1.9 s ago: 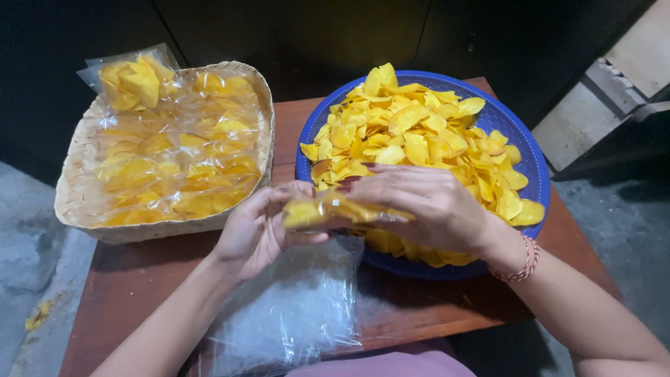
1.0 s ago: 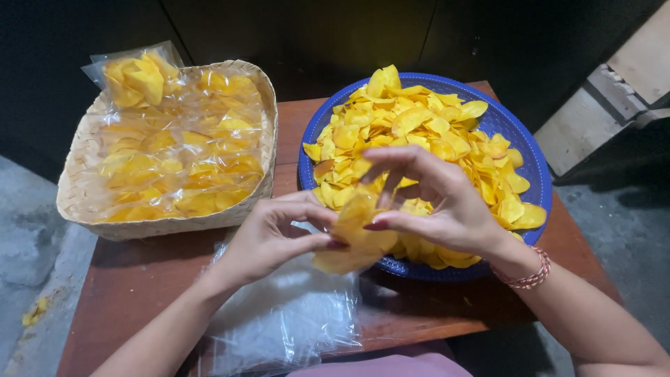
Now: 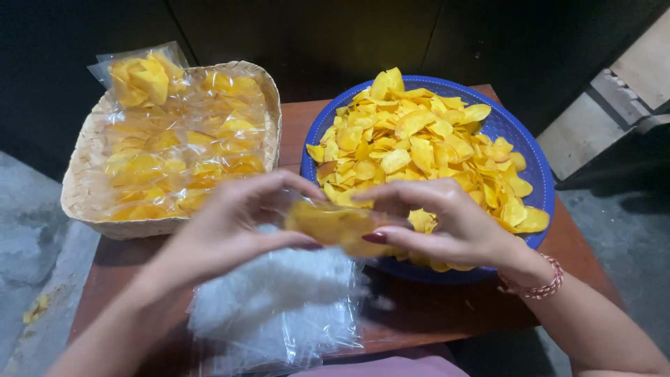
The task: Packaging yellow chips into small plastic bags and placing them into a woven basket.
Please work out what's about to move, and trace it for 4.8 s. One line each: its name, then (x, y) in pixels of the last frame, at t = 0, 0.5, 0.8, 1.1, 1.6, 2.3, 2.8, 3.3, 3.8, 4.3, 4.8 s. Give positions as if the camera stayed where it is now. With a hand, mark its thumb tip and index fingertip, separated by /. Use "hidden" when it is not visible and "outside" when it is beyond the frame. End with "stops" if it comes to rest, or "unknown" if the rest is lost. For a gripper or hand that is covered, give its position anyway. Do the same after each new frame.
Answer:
clear bag filled with yellow chips: (335, 225) (131, 91) (144, 95) (135, 90) (133, 91) (156, 86) (135, 95) stops
small clear plastic bag: hidden hidden hidden hidden hidden hidden hidden (321, 207) (318, 195) (339, 247) (348, 268)
left hand: (313, 242)/(320, 197) (108, 107)/(93, 78) (129, 109)/(112, 86) (120, 104)/(103, 81) (127, 111)/(70, 51) (165, 91)/(163, 42) (283, 227)/(292, 202) (225, 174)/(329, 184) (289, 198)/(331, 175) (320, 234)/(355, 210) (334, 245)/(351, 234)
right hand: (375, 238)/(358, 204) (382, 219)/(355, 183) (381, 222)/(355, 187) (379, 223)/(352, 189) (377, 228)/(350, 193) (369, 241)/(348, 220) (338, 276)/(320, 257) (380, 203)/(368, 187) (367, 210)/(366, 176) (351, 236)/(355, 212) (359, 226)/(358, 220)

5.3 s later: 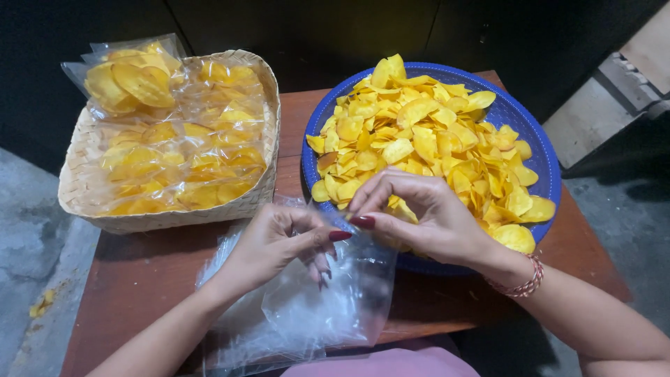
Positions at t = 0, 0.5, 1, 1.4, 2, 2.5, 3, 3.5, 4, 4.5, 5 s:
small clear plastic bag: (335, 278) (331, 287) (344, 213) (356, 233) (340, 230) (309, 168) (311, 171) (313, 168) (314, 170) (318, 169) (323, 172)
handful of yellow chips: hidden hidden hidden hidden hidden hidden hidden (413, 93) (422, 81) (417, 101) (419, 85)
left hand: (340, 233)/(334, 251) (334, 222)/(354, 206) (318, 215)/(356, 186) (304, 209)/(361, 186) (331, 238)/(360, 249) (264, 172)/(315, 167) (273, 181)/(319, 175) (270, 174)/(320, 166) (270, 173)/(324, 165) (275, 174)/(327, 165) (277, 178)/(332, 171)
right hand: (359, 221)/(356, 219) (361, 261)/(360, 256) (378, 204)/(378, 207) (372, 250)/(343, 238) (389, 244)/(365, 264) (387, 74)/(381, 50) (398, 111)/(384, 83) (421, 129)/(390, 74) (431, 101)/(418, 67) (437, 109)/(423, 95) (451, 82)/(430, 79)

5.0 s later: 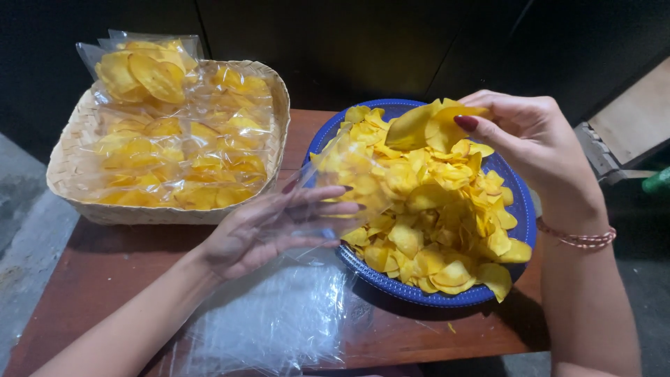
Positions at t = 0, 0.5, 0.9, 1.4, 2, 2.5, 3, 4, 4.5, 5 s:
small clear plastic bag: (335, 192) (331, 198) (322, 177) (318, 189) (317, 213) (320, 211) (311, 199) (306, 178) (297, 163) (298, 166)
handful of yellow chips: (431, 126) (354, 171) (331, 164) (316, 187) (324, 215) (318, 211) (309, 199) (286, 193) (277, 182) (279, 185)
left hand: (291, 191)/(342, 191) (293, 193)/(340, 191) (242, 186)/(320, 151) (298, 196)/(324, 175) (309, 209)/(336, 204) (318, 236)/(338, 215) (300, 196)/(339, 176) (281, 173)/(316, 150) (265, 162)/(297, 136) (272, 168)/(300, 140)
right hand: (461, 128)/(441, 122) (380, 172)/(368, 165) (348, 165)/(346, 165) (347, 195)/(351, 188) (345, 207)/(341, 195) (334, 205)/(330, 196) (372, 218)/(352, 197) (456, 124)/(439, 109) (420, 194)/(399, 167) (412, 202)/(397, 188)

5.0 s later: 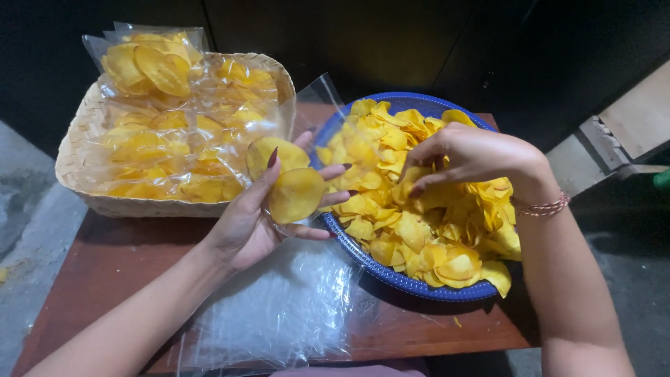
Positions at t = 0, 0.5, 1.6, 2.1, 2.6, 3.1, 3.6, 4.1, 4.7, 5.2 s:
small clear plastic bag: (306, 160) (322, 177) (331, 209) (333, 220) (328, 225) (315, 188) (308, 169) (322, 165) (319, 151) (320, 155)
handful of yellow chips: (286, 179) (302, 195) (323, 218) (327, 229) (323, 235) (304, 212) (303, 198) (318, 199) (310, 178) (313, 182)
handful of yellow chips: (421, 186) (424, 122) (341, 162) (335, 193) (313, 202) hidden hidden hidden hidden hidden
left hand: (280, 162)/(307, 134) (299, 181)/(333, 154) (316, 208)/(354, 182) (324, 224)/(361, 190) (331, 240)/(369, 224) (308, 206)/(352, 162) (304, 207)/(327, 148) (311, 217)/(324, 190) (318, 199)/(316, 173) (321, 203)/(319, 174)
right hand: (419, 197)/(404, 183) (424, 128)/(418, 121) (358, 168)/(349, 166) (348, 188)/(345, 195) (334, 195)/(331, 194) (379, 155)/(370, 142) (367, 167)/(376, 117) (391, 152)/(384, 103) (387, 175)/(384, 177) (402, 179)/(383, 162)

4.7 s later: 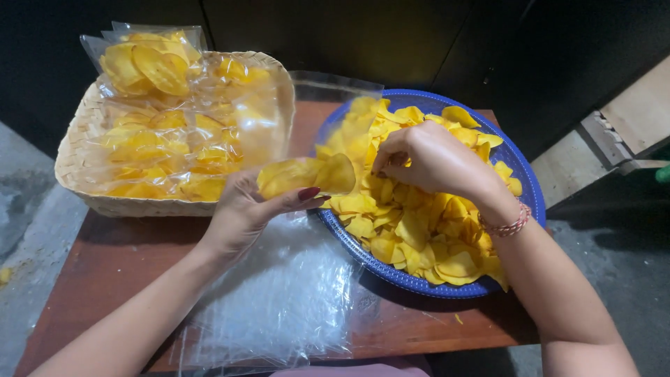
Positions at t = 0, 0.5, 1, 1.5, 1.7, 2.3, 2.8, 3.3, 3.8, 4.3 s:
small clear plastic bag: (316, 149) (318, 152) (337, 173) (332, 207) (337, 208) (326, 157) (321, 158) (344, 211) (344, 214) (347, 218)
pinch of yellow chips: hidden (389, 167) (416, 158) (353, 197) (356, 195) hidden hidden hidden hidden hidden
pinch of yellow chips: hidden hidden hidden hidden hidden (406, 171) (425, 149) (408, 178) (378, 193) (376, 196)
left hand: (316, 197)/(313, 171) (319, 200)/(317, 171) (324, 217)/(333, 182) (334, 234)/(339, 193) (334, 231)/(341, 192) (320, 203)/(323, 168) (322, 202)/(322, 171) (330, 230)/(338, 192) (333, 230)/(342, 193) (333, 237)/(342, 199)
right hand: (385, 172)/(382, 173) (400, 175)/(381, 159) (429, 169)/(462, 126) (364, 196)/(371, 197) (374, 196)/(378, 202) (403, 185)/(380, 170) (402, 156)/(394, 153) (387, 192)/(404, 197) (385, 193)/(384, 198) (389, 196)/(381, 205)

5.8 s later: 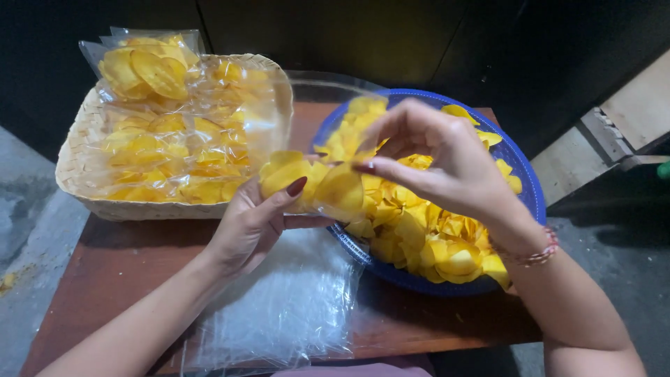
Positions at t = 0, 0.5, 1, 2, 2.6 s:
small clear plastic bag: (316, 162) (323, 177) (338, 190) (326, 164) (342, 223)
left hand: (299, 189)/(312, 167) (302, 189)/(318, 169) (292, 184)/(314, 164) (257, 171)/(290, 166) (325, 224)/(338, 201)
right hand: (367, 174)/(370, 132) (366, 172)/(354, 158) (375, 175)/(343, 162) (377, 173)/(380, 168) (351, 231)/(326, 170)

